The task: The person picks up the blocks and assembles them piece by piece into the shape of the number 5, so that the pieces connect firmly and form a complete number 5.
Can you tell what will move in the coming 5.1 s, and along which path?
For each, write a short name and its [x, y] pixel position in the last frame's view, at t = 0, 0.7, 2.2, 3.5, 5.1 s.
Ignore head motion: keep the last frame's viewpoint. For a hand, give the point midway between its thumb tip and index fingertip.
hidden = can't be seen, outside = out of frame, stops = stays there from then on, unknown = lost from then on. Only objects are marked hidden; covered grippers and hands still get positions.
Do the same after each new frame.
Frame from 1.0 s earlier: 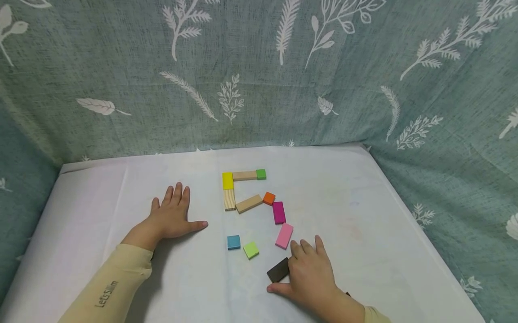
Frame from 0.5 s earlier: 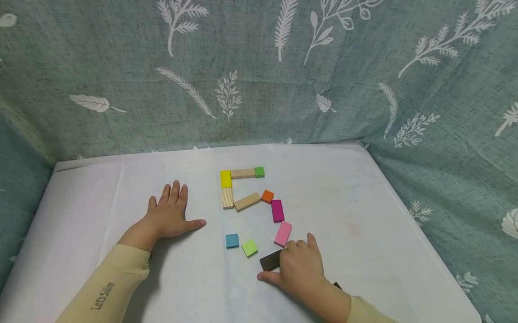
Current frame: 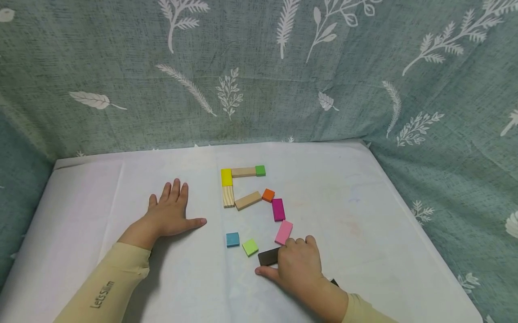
right hand: [267, 268] [277, 268] [280, 244] [276, 230] unknown

